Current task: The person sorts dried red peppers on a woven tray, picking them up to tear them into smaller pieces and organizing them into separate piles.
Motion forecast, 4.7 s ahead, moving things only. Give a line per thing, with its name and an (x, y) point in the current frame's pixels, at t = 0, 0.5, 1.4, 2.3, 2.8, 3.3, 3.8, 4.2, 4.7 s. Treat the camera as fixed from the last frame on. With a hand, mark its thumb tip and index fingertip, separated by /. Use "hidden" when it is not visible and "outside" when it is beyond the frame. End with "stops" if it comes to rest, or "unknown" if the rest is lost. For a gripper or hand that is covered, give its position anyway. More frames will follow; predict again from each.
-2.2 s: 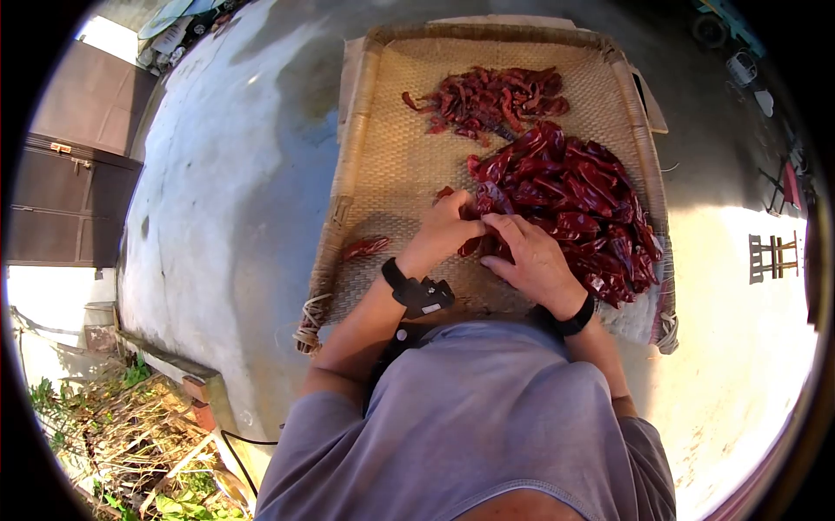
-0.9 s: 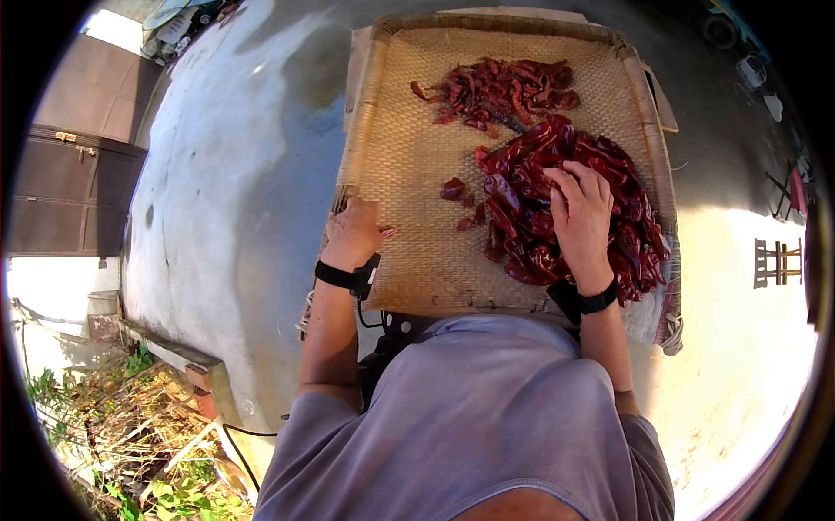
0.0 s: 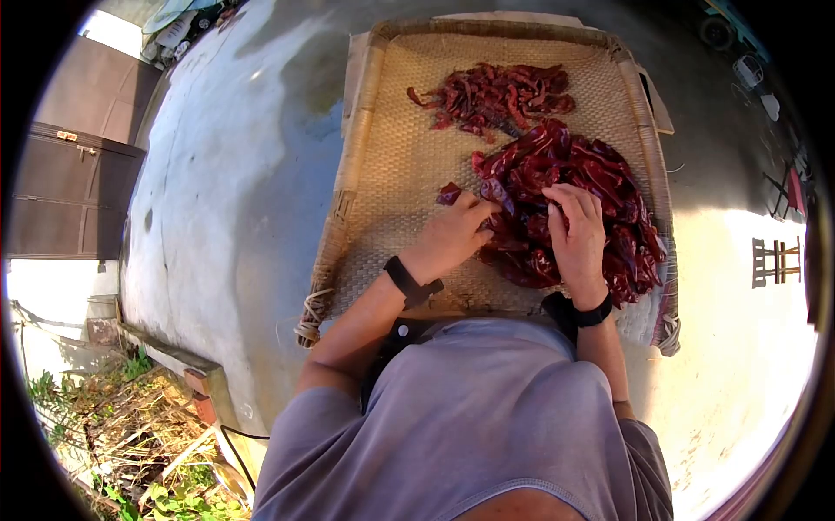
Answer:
broad dark red pepper: hidden hidden (413, 161) (404, 147) (399, 140) stops
tapered dried red pepper: hidden hidden hidden (456, 162) (454, 156) (437, 152) (421, 149) stops
left hand: (485, 232)/(494, 211) (485, 205)/(498, 191) (484, 176)/(476, 159) (431, 158)/(431, 154) (447, 177)/(453, 162) (432, 162)/(440, 144) (499, 156)/(509, 141) (493, 168)/(497, 153) (483, 156)/(481, 146)
right hand: (556, 207)/(550, 190) (554, 211)/(547, 196) (545, 217)/(538, 205) (545, 218)/(537, 207) (541, 222)/(534, 210) (539, 225)/(533, 213) (542, 227)/(534, 215) stops

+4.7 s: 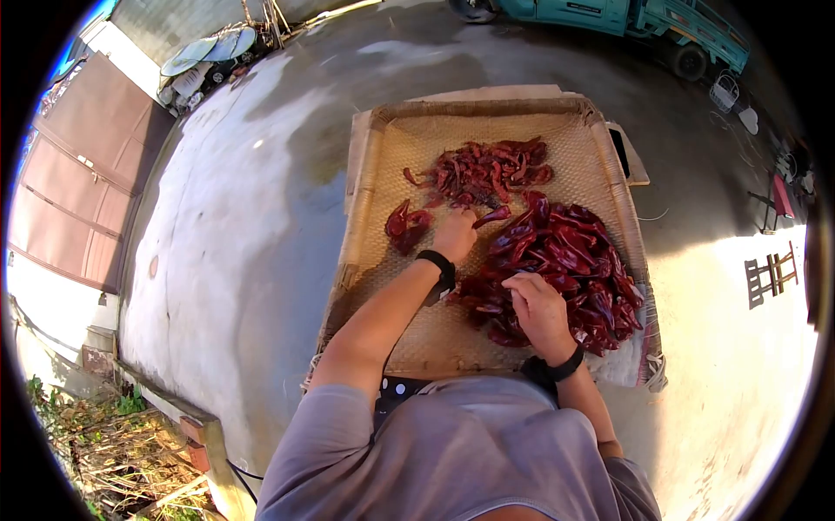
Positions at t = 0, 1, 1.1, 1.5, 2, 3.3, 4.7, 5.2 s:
slender dried red pepper: (492, 216) (430, 217) stops
glossy dark red pepper: hidden hidden hidden hidden hidden (469, 261) (426, 259) (433, 257)
left hand: (471, 230)/(469, 221) (487, 225)/(488, 215) (510, 222)/(513, 211) (538, 224)/(543, 205) (535, 220)/(555, 198) (473, 272)/(469, 245) (419, 266)/(412, 243) (418, 277)/(417, 263)
right hand: (516, 295)/(509, 284) (511, 294)/(502, 286) (512, 295)/(503, 286) (511, 296)/(505, 288) (513, 294)/(506, 288) (505, 290)/(508, 267) (493, 291)/(488, 275) (496, 288)/(490, 272)

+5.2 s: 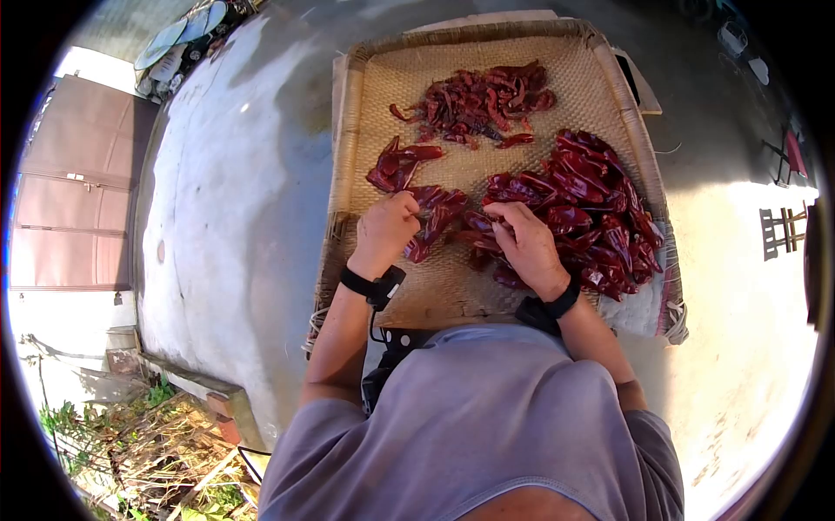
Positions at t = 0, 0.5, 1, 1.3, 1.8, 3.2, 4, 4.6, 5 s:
wrinkled dried red pepper: hidden hidden hidden hidden hidden hidden hidden (504, 238) (475, 230)
left hand: (413, 219)/(411, 203) (425, 227)/(425, 205) (439, 225)/(438, 197) (427, 221)/(426, 193) (460, 226)/(473, 210) (445, 244)/(439, 230) (413, 257)/(409, 250) (485, 251)/(489, 230) (457, 241)/(451, 241)
right hand: (499, 225)/(490, 208) (501, 227)/(490, 209) (498, 225)/(490, 210) (501, 225)/(492, 206) (495, 234)/(484, 216) (485, 233)/(476, 220) (506, 276)/(497, 255) (509, 248)/(504, 228) (507, 237)/(502, 222)

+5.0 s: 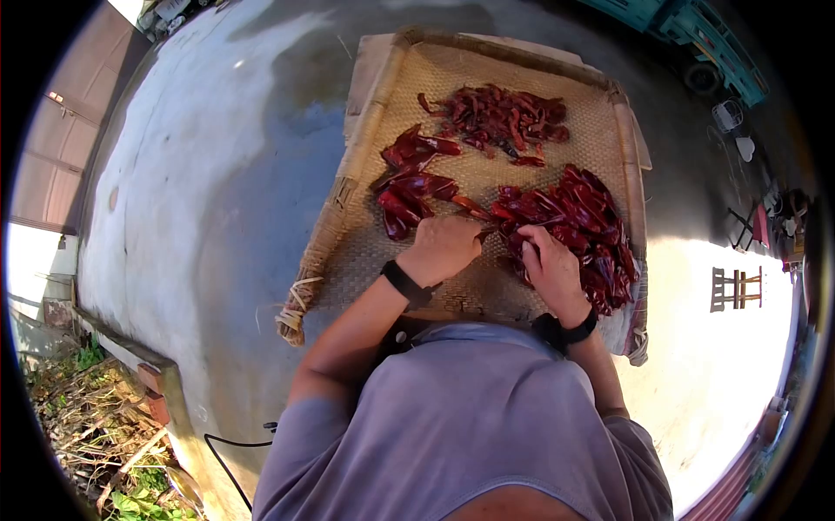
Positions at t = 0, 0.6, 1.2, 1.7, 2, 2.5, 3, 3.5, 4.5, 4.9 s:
wrinkled dried red pepper: (484, 234) (450, 239) (450, 239) (450, 239) (450, 239) (450, 239) (450, 239) (467, 238) (453, 224) hidden
pointed dried red pepper: hidden hidden hidden hidden hidden hidden hidden hidden (545, 264) (525, 242)
left hand: (473, 240)/(465, 239) (367, 199)/(350, 186) (344, 232)/(332, 217) (336, 232)/(328, 217) (339, 226)/(331, 200) (338, 240)/(326, 211) (336, 232)/(323, 210) (459, 241)/(464, 228) (447, 234)/(444, 211) (474, 255)/(475, 236)
right hand: (527, 245)/(525, 231) (480, 248)/(476, 226) (637, 208)/(651, 202) (653, 208)/(648, 207) (659, 206)/(651, 209) (661, 203)/(655, 202) (657, 199)/(650, 198) (598, 268)/(593, 244) (547, 273)/(551, 254) (540, 256)/(535, 244)

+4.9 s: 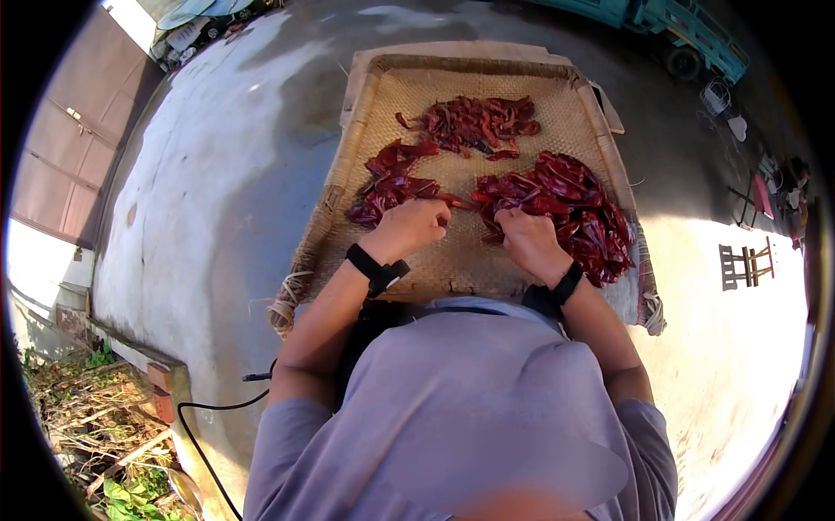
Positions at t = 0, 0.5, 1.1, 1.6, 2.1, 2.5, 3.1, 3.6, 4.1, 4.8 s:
short dried red pepper: hidden hidden (432, 189) (385, 172) hidden hidden hidden hidden hidden hidden
pointed dried red pepper: (494, 224) (485, 228) (465, 232) (425, 228) stops
large flat dried red pepper: hidden hidden hidden hidden hidden hidden (483, 186) (461, 189) (411, 176) (431, 170)
left hand: (441, 233)/(442, 218) (449, 250)/(445, 245) (435, 208)/(422, 200) (384, 188)/(372, 176) (415, 191)/(419, 185) (404, 185)/(400, 185) (445, 195)/(452, 174) (431, 177)/(431, 172) (388, 168)/(389, 172) (409, 169)/(404, 161)
right hand: (510, 235)/(503, 224) (497, 235)/(496, 225) (472, 242)/(468, 235) (443, 224)/(439, 209) (469, 214)/(475, 207) (488, 188)/(493, 176) (492, 201)/(500, 181) (485, 184)/(482, 181) (499, 199)/(500, 184) (488, 188)/(502, 180)

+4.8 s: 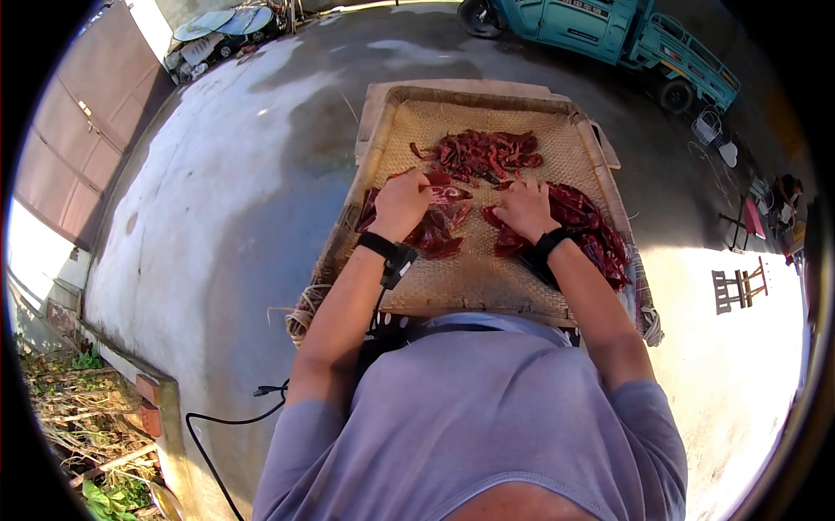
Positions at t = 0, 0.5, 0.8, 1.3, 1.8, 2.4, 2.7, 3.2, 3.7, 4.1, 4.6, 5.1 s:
shiny dried red pepper: (493, 215) (476, 201) (450, 205) hidden hidden hidden hidden hidden hidden hidden hidden hidden
dark dried red pepper: hidden hidden (508, 239) (495, 225) (436, 196) hidden hidden hidden hidden hidden hidden hidden
wide dried red pepper: hidden hidden hidden hidden hidden (518, 214) (509, 215) (501, 221) (483, 218) (478, 219) (443, 203) hidden
left hand: (428, 192)/(422, 185) (459, 206)/(463, 182) (439, 204)/(431, 191) (483, 237)/(488, 215) (437, 205)/(430, 178) (440, 205)/(431, 187) (469, 233)/(470, 217) (481, 227)/(479, 217) (462, 223)/(455, 217) (466, 228)/(467, 217) (441, 206)/(435, 190) (476, 244)/(478, 233)
right hand: (498, 214)/(510, 206) (482, 210)/(487, 205) (505, 235)/(505, 215) (509, 229)/(512, 222) (518, 217)/(522, 213) (523, 235)/(530, 208) (525, 222)/(529, 208) (503, 217)/(507, 223) (506, 219)/(493, 212) (494, 220)/(482, 214) (513, 208)/(511, 200) (531, 230)/(530, 226)

